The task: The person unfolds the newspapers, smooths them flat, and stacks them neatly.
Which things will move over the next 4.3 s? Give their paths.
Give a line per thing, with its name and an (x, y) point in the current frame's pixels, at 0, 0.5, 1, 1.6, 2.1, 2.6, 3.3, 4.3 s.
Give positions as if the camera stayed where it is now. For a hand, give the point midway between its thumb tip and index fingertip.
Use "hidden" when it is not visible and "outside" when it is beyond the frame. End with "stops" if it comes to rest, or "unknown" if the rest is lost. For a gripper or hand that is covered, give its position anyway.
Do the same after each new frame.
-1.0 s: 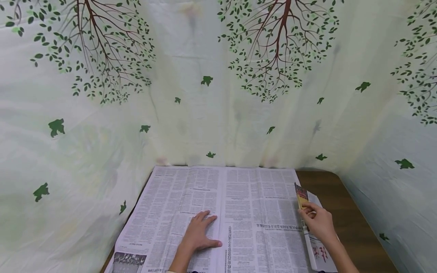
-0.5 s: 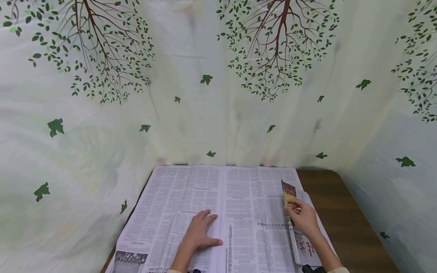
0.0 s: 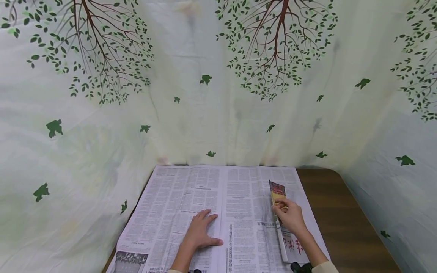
newspaper with red masthead and color pictures: (288, 223) (276, 222) (268, 224) (266, 226) (264, 227) (265, 226) (267, 226) (262, 227)
right hand: (267, 204) (256, 204) (246, 206) (244, 208) (243, 211) (257, 217) (282, 226) (277, 237)

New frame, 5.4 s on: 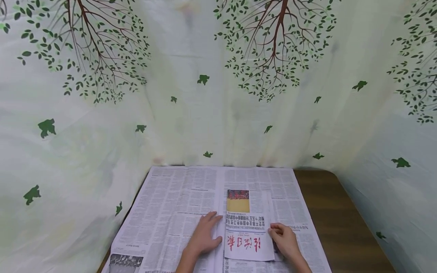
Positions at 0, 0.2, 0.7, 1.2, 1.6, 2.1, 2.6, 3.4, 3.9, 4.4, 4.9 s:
left hand: (216, 226) (226, 226) (244, 229) (253, 227) (257, 235) (263, 237) (262, 237) (252, 226) (251, 228) (251, 232) (241, 228)
right hand: (263, 227) (263, 226) (258, 223) (252, 230) (264, 232) (267, 235) (267, 235) (266, 236) (265, 235) (255, 239) (255, 238)

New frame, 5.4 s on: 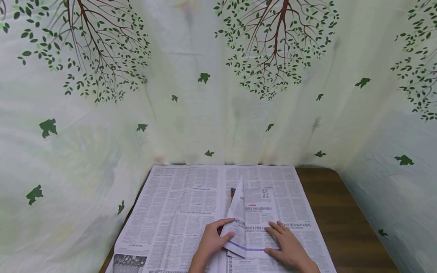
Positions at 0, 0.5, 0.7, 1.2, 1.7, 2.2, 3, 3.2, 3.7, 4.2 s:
newspaper with red masthead and color pictures: (250, 221) (247, 221) (246, 220) (243, 218) stops
left hand: (228, 226) (221, 228) (216, 227) (208, 227) (200, 227) (195, 226) (189, 228) (188, 226) (188, 224) (190, 229)
right hand: (258, 237) (259, 237) (261, 237) (263, 235) (264, 234) (268, 233) stops

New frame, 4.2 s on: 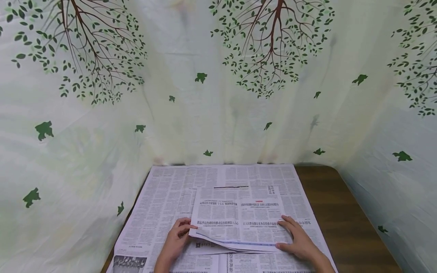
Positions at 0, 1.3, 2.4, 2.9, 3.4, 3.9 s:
newspaper with red masthead and color pictures: (239, 218) (237, 220) (238, 226) (239, 228) stops
left hand: (190, 229) (184, 226) (192, 227) (190, 224) (188, 219) (189, 212)
right hand: (270, 232) (271, 225) (276, 226) (278, 223) (276, 216) (278, 216)

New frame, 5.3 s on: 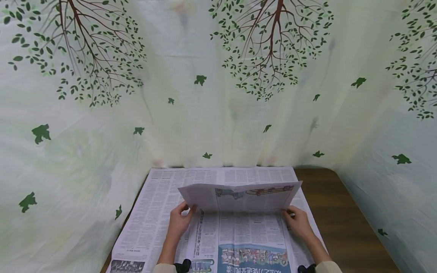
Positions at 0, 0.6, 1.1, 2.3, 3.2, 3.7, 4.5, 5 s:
newspaper with red masthead and color pictures: (240, 221) (239, 216) stops
left hand: (190, 203) (190, 203) (190, 205) (189, 209) (192, 208) (192, 210) (197, 212) (198, 213)
right hand: (275, 209) (274, 211) (273, 210) (274, 210) (276, 210) (277, 209) (276, 210) (278, 219)

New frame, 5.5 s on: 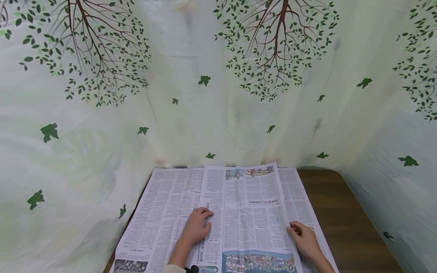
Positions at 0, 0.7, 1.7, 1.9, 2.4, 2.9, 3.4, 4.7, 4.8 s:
left hand: (206, 216) (236, 222) (266, 225) (268, 223) (272, 225) (272, 227) (270, 230) (264, 225) (263, 225)

